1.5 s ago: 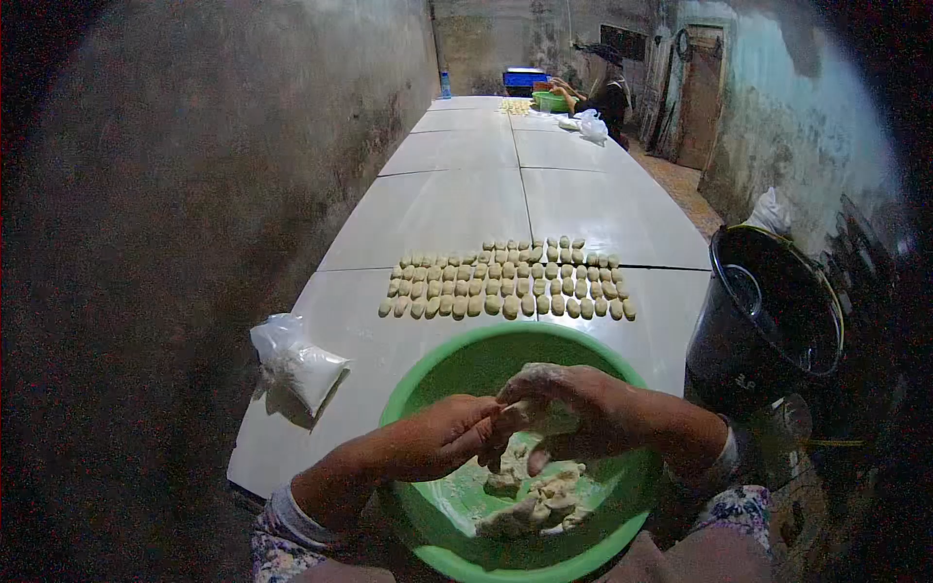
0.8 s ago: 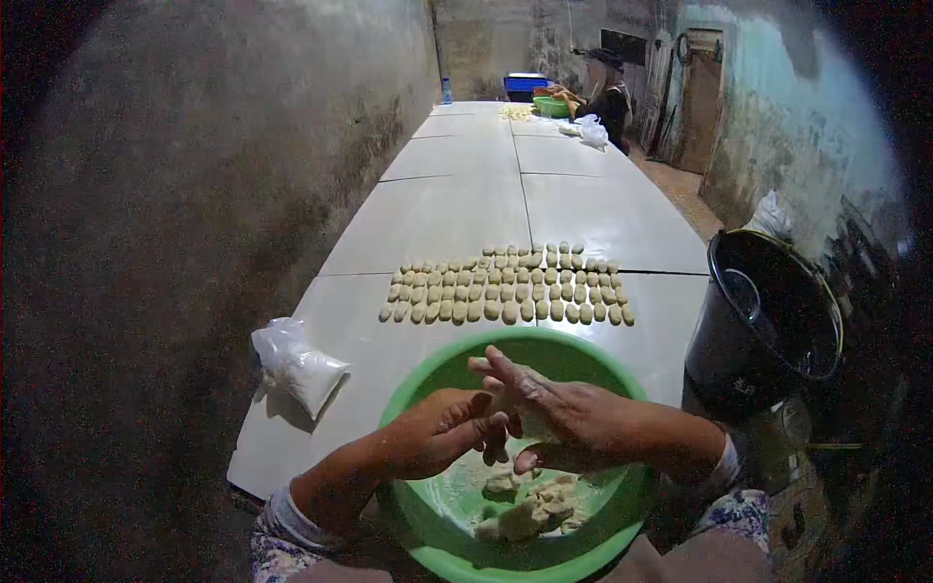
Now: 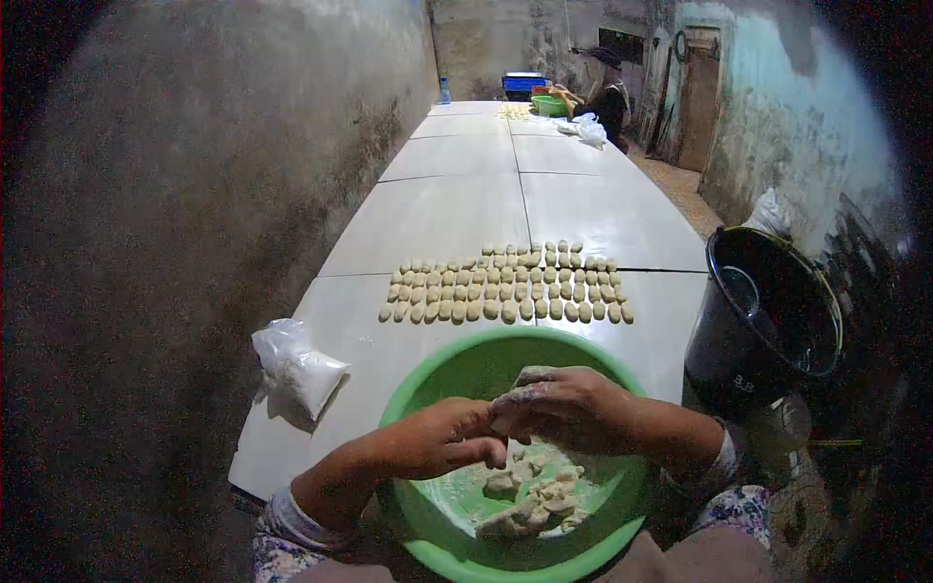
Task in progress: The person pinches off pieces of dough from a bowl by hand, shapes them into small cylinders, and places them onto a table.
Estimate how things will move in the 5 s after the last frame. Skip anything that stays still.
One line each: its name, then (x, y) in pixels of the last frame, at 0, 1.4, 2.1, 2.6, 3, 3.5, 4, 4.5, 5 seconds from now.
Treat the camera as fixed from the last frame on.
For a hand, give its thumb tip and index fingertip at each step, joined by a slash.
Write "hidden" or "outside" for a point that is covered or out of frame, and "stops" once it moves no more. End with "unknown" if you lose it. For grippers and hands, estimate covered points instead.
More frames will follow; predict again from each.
small dough cylinder: (499, 418) (598, 237) (596, 247) (593, 249) (591, 248) stops
small dough cylinder: (500, 485) (500, 485) (500, 485) (500, 485) (500, 485) (500, 485) (500, 485) (507, 455) (513, 425)
left hand: (510, 436)/(509, 442) (469, 374)/(459, 334) (470, 367)/(451, 317) (471, 370)/(451, 316) (471, 370)/(452, 314) (471, 372)/(452, 315) (468, 374)/(453, 322) stops
right hand: (519, 427)/(498, 405) (592, 223)/(591, 221) (591, 239)/(585, 231) (597, 237)/(589, 231) (587, 239)/(591, 237) (551, 218)/(552, 205) (524, 394)/(505, 374) (480, 414)/(471, 412) (492, 412)/(486, 402)

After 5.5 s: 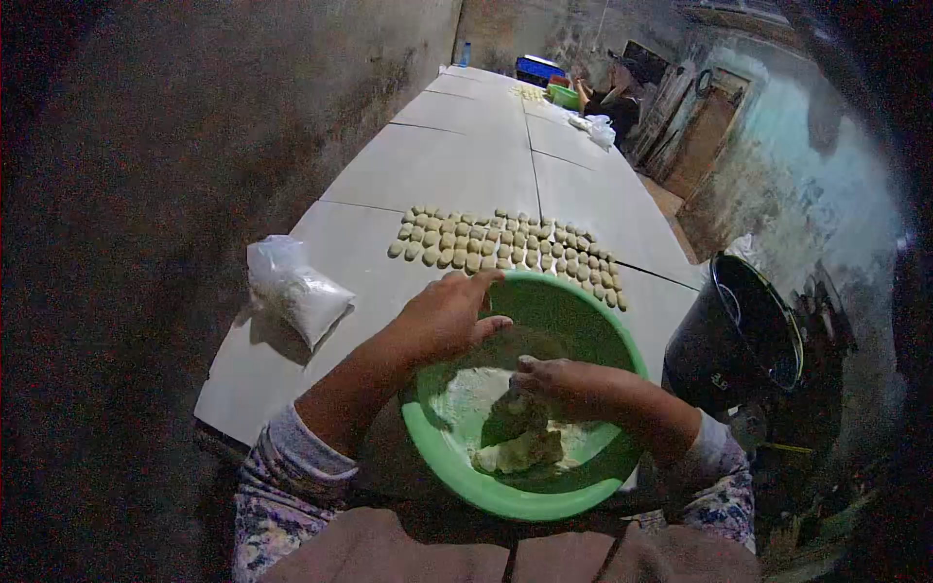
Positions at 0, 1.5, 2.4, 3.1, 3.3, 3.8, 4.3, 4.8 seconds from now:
small dough cylinder: (522, 386) (530, 346) (527, 383) (548, 354) (542, 346) (543, 352) (540, 352) (545, 359)
left hand: (501, 319)/(491, 275) (533, 353)/(522, 354) (530, 385)/(508, 399) (515, 382)/(512, 380) (517, 386)/(514, 380) (542, 355)/(533, 353) (547, 357)/(530, 365) (539, 372)/(541, 370)
right hand: (535, 399)/(512, 376) (554, 344)/(549, 338) (557, 406)/(518, 381) (559, 364)/(551, 352) (554, 356)/(541, 327) (556, 359)/(550, 348) (553, 370)/(550, 361) (553, 383)/(554, 351)

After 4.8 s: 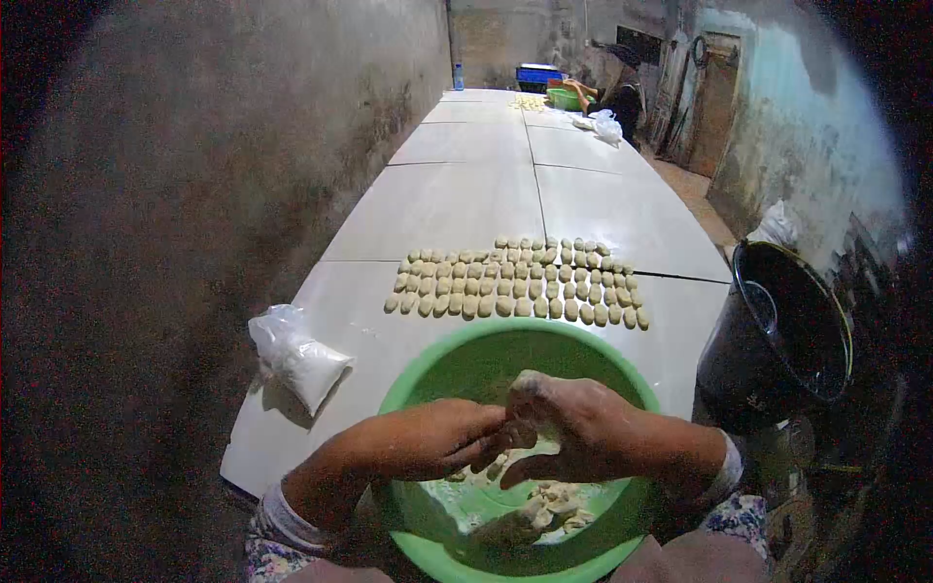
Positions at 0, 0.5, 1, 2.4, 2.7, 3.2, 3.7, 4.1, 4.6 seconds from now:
small dough cylinder: (518, 423) (509, 422) (508, 428) (504, 422) (537, 409) (558, 400) (522, 404) (499, 400) (497, 411)
left hand: (501, 444)/(514, 435) (502, 439)/(500, 441) (500, 449)/(512, 440) (501, 439)/(504, 439) (492, 420)/(482, 426) (485, 420)/(496, 406) (491, 413)/(494, 400) (506, 430)/(521, 398) (493, 421)/(493, 435)
right hand: (518, 455)/(518, 419) (522, 440)/(524, 413) (517, 442)/(519, 424) (519, 448)/(519, 430) (535, 424)/(545, 405) (529, 406)/(561, 423) (535, 417)/(517, 405) (518, 422)/(499, 399) (522, 427)/(500, 409)

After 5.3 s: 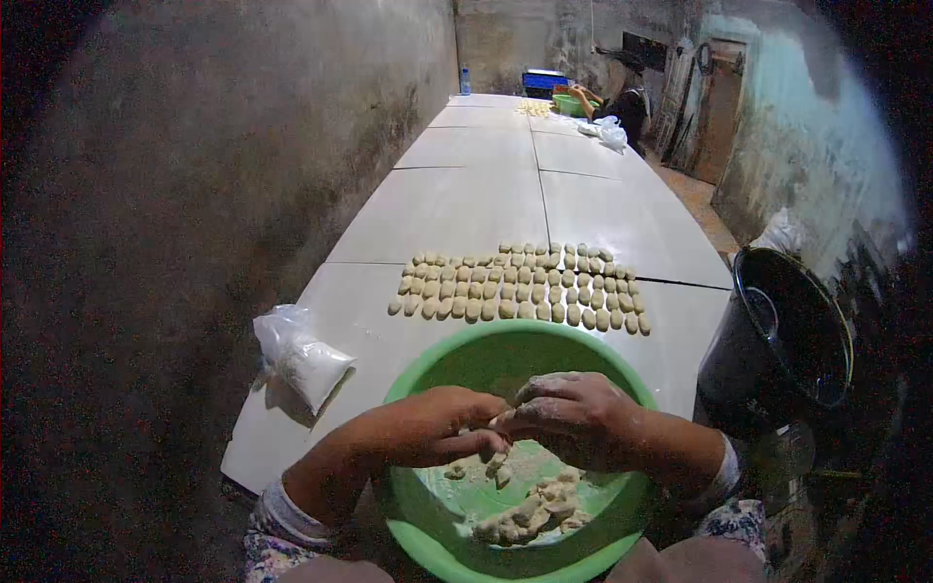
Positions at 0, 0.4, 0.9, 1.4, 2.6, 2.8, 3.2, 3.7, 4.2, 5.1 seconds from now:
small dough cylinder: (500, 418) (505, 408) (506, 421) (503, 413) (511, 419) (513, 412) (510, 407) (516, 396) (519, 410) (515, 406)
left hand: (504, 433)/(502, 431) (504, 415)/(493, 427) (505, 432)/(497, 448) (501, 429)/(498, 438) (510, 447)/(506, 423) (508, 424)/(504, 426) (507, 417)/(504, 414) (505, 412)/(496, 420) (513, 419)/(508, 427) (504, 414)/(501, 432)
right hand: (528, 434)/(512, 419) (520, 441)/(508, 398) (523, 433)/(514, 416) (526, 416)/(517, 399) (513, 418)/(523, 403) (513, 426)/(523, 410) (515, 416)/(528, 404) (533, 380)/(533, 381) (516, 421)/(523, 405) (522, 427)/(516, 390)

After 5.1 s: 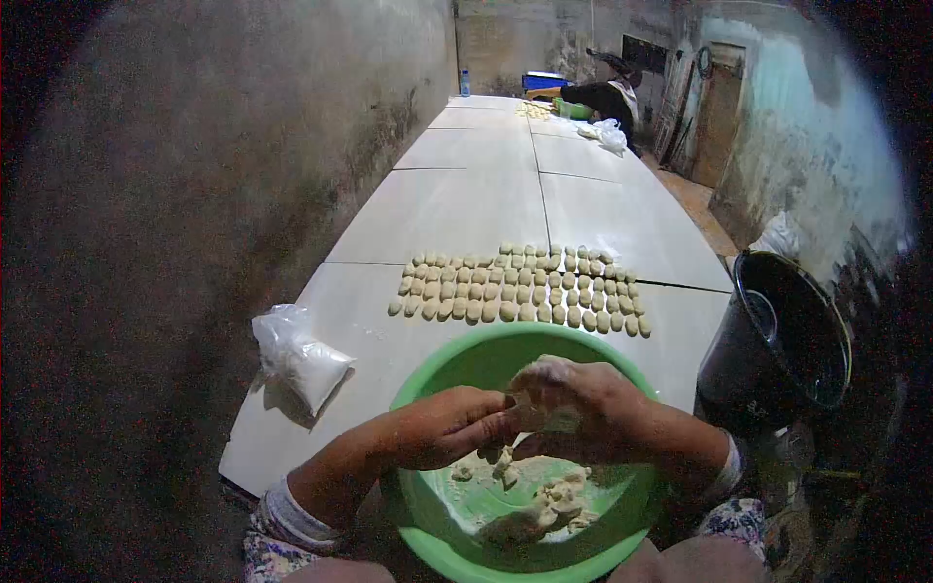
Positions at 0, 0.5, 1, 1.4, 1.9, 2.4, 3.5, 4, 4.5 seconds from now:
small dough cylinder: (520, 407) (511, 407) (529, 409) (525, 407) (519, 416) (578, 277) (623, 256) (619, 257) (614, 258)
large dough lump: (538, 512) (538, 512) (538, 512) (538, 512) (538, 512) (538, 512) (538, 512) (538, 512) (516, 527)
left hand: (510, 415)/(506, 433) (510, 420)/(514, 425) (520, 430)/(523, 421) (518, 428)/(516, 436) (515, 436)/(512, 436) (486, 358)/(489, 360) (493, 369)/(496, 369) (492, 369)/(494, 374) (487, 381)/(490, 380)
right hand: (528, 428)/(522, 391) (527, 427)/(519, 408) (532, 420)/(541, 408) (540, 385)/(534, 390) (534, 424)/(537, 408) (584, 271)/(584, 266) (621, 247)/(621, 245) (564, 239)/(565, 225) (534, 509)/(512, 494)

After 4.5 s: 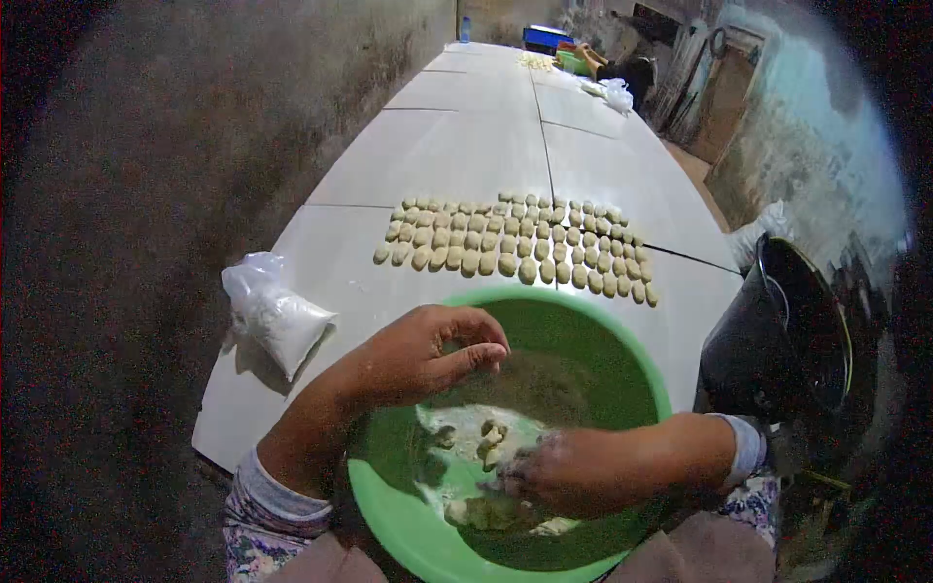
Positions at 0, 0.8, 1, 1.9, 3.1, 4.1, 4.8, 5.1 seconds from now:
large dough lump: (510, 507) (514, 387) (521, 385) (493, 397) (523, 478) stops
small dough piece: hidden hidden hidden (649, 362) (559, 400) (555, 400) (522, 390) (535, 398)
left hand: (496, 352)/(496, 349) (519, 405)/(532, 376) (521, 411)/(534, 368) (481, 400)/(488, 398) (532, 415)/(545, 372) (521, 401)/(530, 373) stops
right hand: (537, 495)/(513, 478) (554, 394)/(528, 373) (552, 405)/(533, 369) (641, 371)/(626, 350) (582, 428)/(565, 412) (555, 425)/(551, 407) (554, 415)/(527, 367) (577, 411)/(559, 403)

